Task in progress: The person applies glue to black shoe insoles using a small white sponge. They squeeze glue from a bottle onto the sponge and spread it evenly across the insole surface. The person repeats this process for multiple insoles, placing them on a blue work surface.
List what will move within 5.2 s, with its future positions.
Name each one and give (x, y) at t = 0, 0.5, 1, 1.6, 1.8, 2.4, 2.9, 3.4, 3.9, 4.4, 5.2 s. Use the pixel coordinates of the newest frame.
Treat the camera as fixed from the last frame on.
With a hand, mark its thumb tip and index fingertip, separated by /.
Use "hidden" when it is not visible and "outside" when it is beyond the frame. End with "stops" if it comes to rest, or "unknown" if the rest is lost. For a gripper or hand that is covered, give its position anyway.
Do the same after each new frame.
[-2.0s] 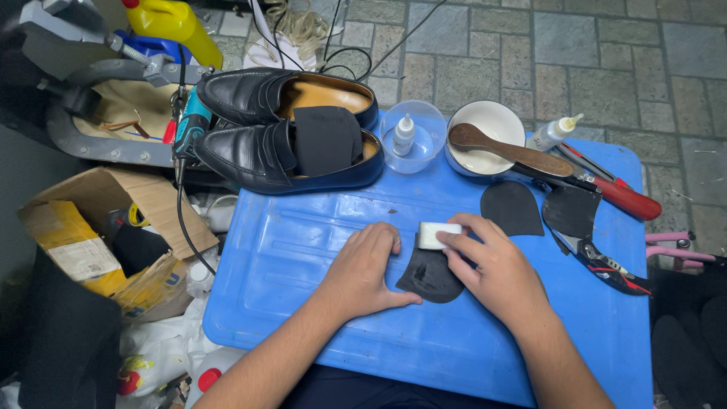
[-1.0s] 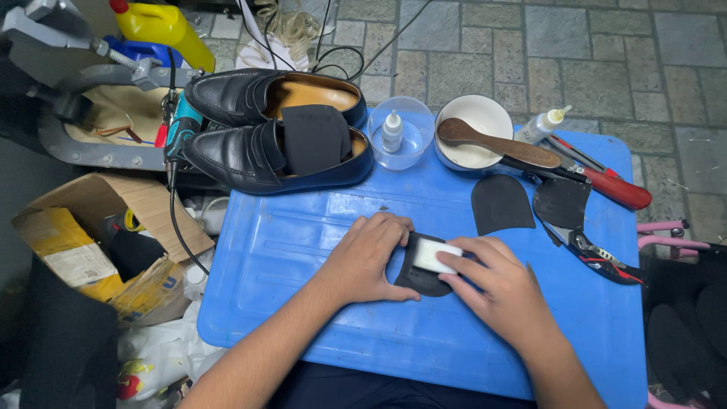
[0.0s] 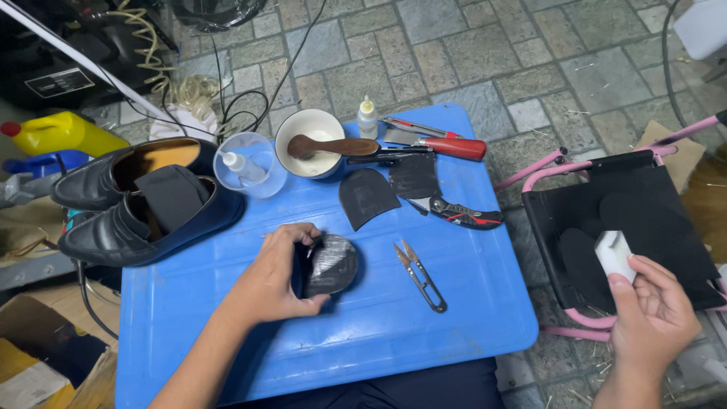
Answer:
small white sponge: (615, 256) (666, 286) (637, 273) (499, 206) (439, 215) (367, 224) (313, 237) (284, 240) (325, 217) (277, 235) (337, 225)
black heel insole piece: (367, 197) (367, 197) (367, 197) (362, 196) (347, 204) (309, 239) (306, 256) (304, 258) (307, 255) (299, 258) (309, 256)
left hand: (331, 299)/(315, 234) (592, 228)/(582, 166) (591, 205)/(582, 177) (363, 225)/(330, 181) (340, 234)/(318, 186) (325, 275)/(274, 233) (290, 300)/(266, 237) (291, 297)/(264, 240) (293, 299)/(266, 236) (300, 296)/(247, 226) (298, 297)/(278, 235)
right hand: (618, 281)/(635, 268) (658, 301)/(687, 298) (633, 288)/(665, 285) (504, 231)/(540, 205) (449, 236)/(475, 202) (378, 244)/(383, 210) (327, 253)/(319, 223) (301, 248)/(285, 230) (336, 234)/(324, 210) (294, 247)/(281, 229) (348, 240)/(337, 218)

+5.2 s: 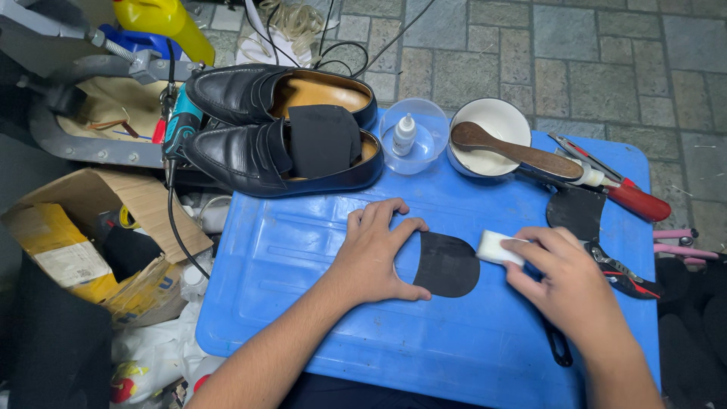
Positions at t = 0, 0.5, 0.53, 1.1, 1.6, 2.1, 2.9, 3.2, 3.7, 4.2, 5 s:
small white sponge: (500, 248) (459, 253) (469, 254) (476, 243) (451, 269) (451, 272) (445, 287) (445, 286) (472, 269) (479, 264) (448, 262)
black heel insole piece: (446, 265) (443, 266) (445, 266) (447, 265) (445, 261) (443, 257) (445, 255) (444, 253) (446, 249) (450, 248) (447, 253)
left hand: (424, 302)/(424, 231) (425, 302)/(423, 231) (425, 302)/(423, 232) (427, 303)/(424, 231) (428, 307)/(423, 231) (429, 311)/(411, 229) (414, 264)/(411, 232) (401, 277)/(407, 232) (426, 299)/(405, 232) (449, 295)/(417, 232) (437, 297)/(419, 233)
right hand: (506, 269)/(505, 241) (471, 277)/(465, 250) (478, 278)/(473, 250) (486, 266)/(482, 239) (464, 293)/(455, 269) (470, 297)/(459, 271) (464, 310)/(449, 288) (465, 309)/(447, 286) (490, 292)/(474, 268) (510, 280)/(484, 258) (483, 274)/(459, 257)

